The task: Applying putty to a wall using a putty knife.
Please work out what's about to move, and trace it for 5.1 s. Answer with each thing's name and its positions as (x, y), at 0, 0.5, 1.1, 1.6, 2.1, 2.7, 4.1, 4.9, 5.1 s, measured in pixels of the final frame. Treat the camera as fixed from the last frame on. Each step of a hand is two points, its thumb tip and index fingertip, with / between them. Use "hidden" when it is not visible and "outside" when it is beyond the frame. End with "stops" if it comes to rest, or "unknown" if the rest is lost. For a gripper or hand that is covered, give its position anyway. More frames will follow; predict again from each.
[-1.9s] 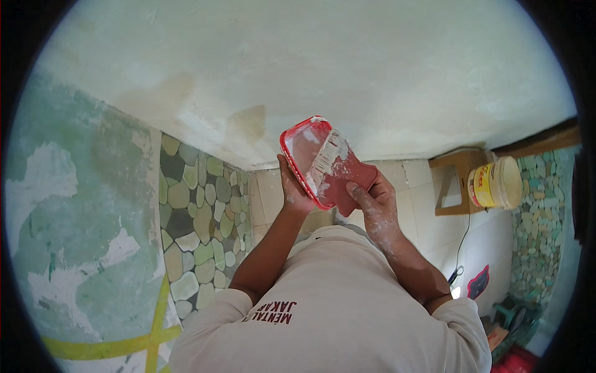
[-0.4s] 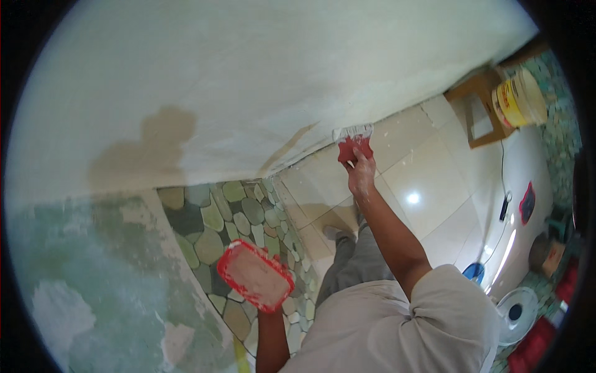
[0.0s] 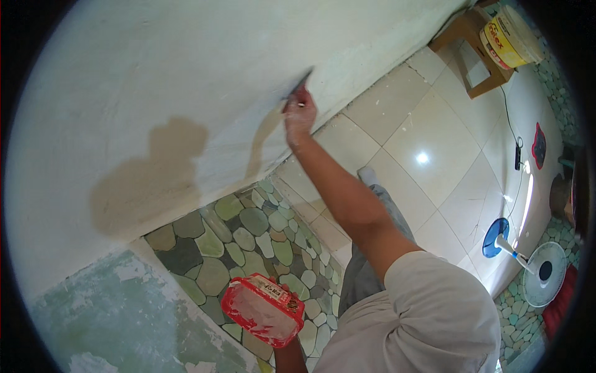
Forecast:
red plastic putty tub: (263, 307) (270, 305) (270, 309) (270, 313) (272, 316) (273, 317) (275, 319) (279, 325) (279, 326)
red putty knife: (298, 90) (314, 106) (288, 130) (249, 100) (282, 91) (290, 98) (297, 98) (258, 127) (223, 144)
right hand: (287, 99)/(287, 96) (309, 114)/(308, 109) (287, 134)/(285, 125) (249, 123)/(249, 110) (277, 106)/(279, 96) (285, 117)/(288, 105) (292, 115)/(296, 104) (253, 156)/(253, 138) (234, 169)/(228, 149)

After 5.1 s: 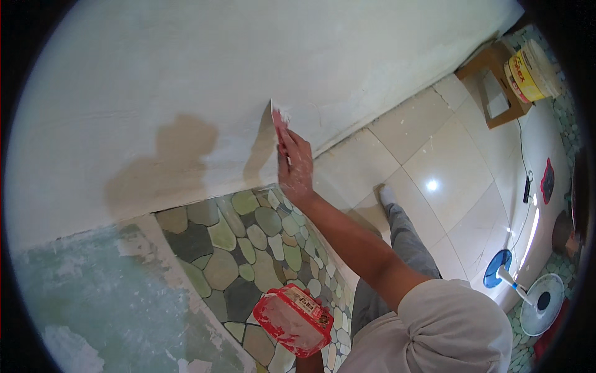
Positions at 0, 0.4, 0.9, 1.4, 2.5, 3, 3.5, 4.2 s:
red plastic putty tub: (293, 320) (280, 331) (276, 336) (268, 343) (261, 356) (258, 359) (255, 357) (274, 288)
red putty knife: (279, 122) (270, 144) (329, 101) (272, 116) (309, 98) (278, 123) (253, 140) (301, 353)
left hand: (271, 324)/(297, 291) (258, 333)/(272, 303) (253, 338)/(270, 307) (243, 352)/(256, 315) (241, 362)/(246, 332) (239, 365)/(243, 335) (235, 363)/(241, 334) (243, 311)/(246, 273)
right hand: (284, 149)/(285, 128) (295, 156)/(279, 142) (341, 116)/(339, 107) (262, 138)/(272, 125) (295, 115)/(303, 101) (276, 139)/(278, 123) (258, 151)/(253, 141) (342, 363)/(319, 349)

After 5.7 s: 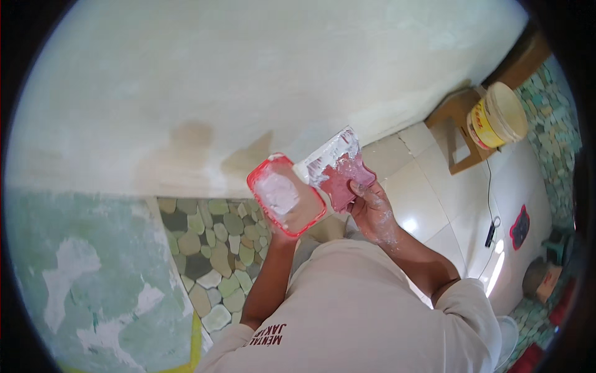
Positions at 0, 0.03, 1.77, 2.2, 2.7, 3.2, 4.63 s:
red plastic putty tub: (286, 196) (288, 195) hidden hidden hidden (271, 213) hidden
red putty knife: (338, 170) (347, 165) (358, 137) (310, 138) (330, 123) (348, 130) (345, 129)
right hand: (357, 181)/(349, 169) (363, 178)/(356, 166) (353, 143)/(355, 138) (312, 156)/(314, 144) (326, 133)/(328, 129) (344, 137)/(347, 130) (339, 134)/(341, 129)

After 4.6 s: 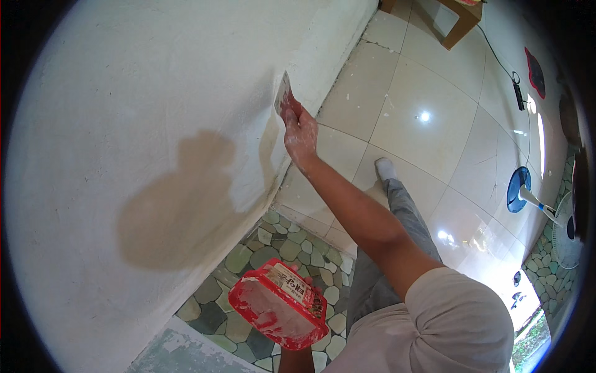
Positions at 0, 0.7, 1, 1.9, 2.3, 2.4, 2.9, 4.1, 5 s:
red plastic putty tub: hidden (279, 306) (279, 307) (284, 308) (284, 312) (285, 310) (286, 312) (306, 302) (339, 338)
red putty knife: (285, 97) (277, 88) (225, 143) (243, 161) (239, 108) (218, 139) (248, 114) outside (388, 372)
right hand: (281, 111)/(279, 101) (276, 113)/(276, 99) (235, 168)/(228, 150) (254, 171)/(251, 156) (243, 126)/(246, 115) (228, 161)/(227, 147) (256, 127)/(256, 117) outside outside/(395, 369)

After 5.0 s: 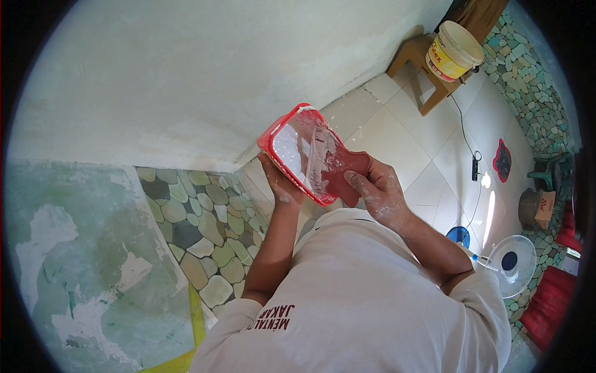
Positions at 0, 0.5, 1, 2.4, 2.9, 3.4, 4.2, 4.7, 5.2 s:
red plastic putty tub: (300, 152) (321, 115) (316, 124) (274, 122) (273, 125) (268, 129) (266, 136) (270, 133) (272, 148)
red putty knife: (335, 164) (380, 107) (375, 89) (294, 68) (313, 69) (306, 79) (315, 77) (272, 70) (285, 76)
left hand: (256, 156)/(280, 129) (292, 110)/(313, 96) (312, 116)/(325, 112) (263, 116)/(289, 119) (263, 119)/(289, 122) (262, 123)/(283, 125) (256, 129)/(283, 130) (258, 128)/(288, 128) (258, 141)/(289, 141)
right hand: (349, 174)/(340, 168) (402, 113)/(391, 105) (389, 95)/(382, 90) (295, 78)/(296, 75) (312, 75)/(314, 73) (306, 83)/(306, 79) (315, 77)/(314, 75) (279, 78)/(280, 75) (282, 84)/(285, 81)

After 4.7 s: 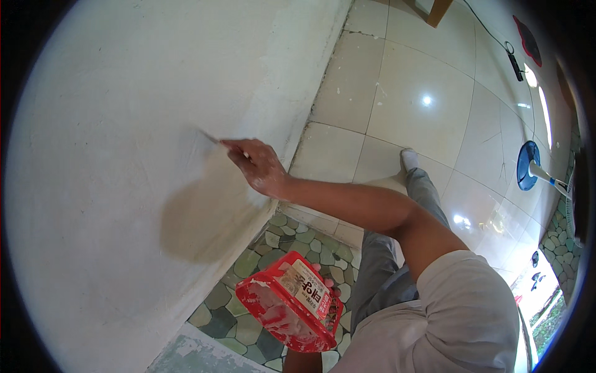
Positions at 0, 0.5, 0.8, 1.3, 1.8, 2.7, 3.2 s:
red plastic putty tub: (290, 302) (305, 314) (315, 329) (350, 357) (329, 362) outside hidden
red putty knife: (214, 140) (243, 113) (241, 186) (216, 117) (404, 225) outside outside
left hand: (268, 303)/(308, 260) (282, 313)/(321, 273) (294, 329)/(330, 289) (326, 365)/(347, 324) outside/(312, 347) outside unknown
right hand: (234, 145)/(232, 132) (247, 129)/(248, 119) (243, 184)/(240, 175) (227, 135)/(225, 135) (423, 223)/(407, 208) outside outside

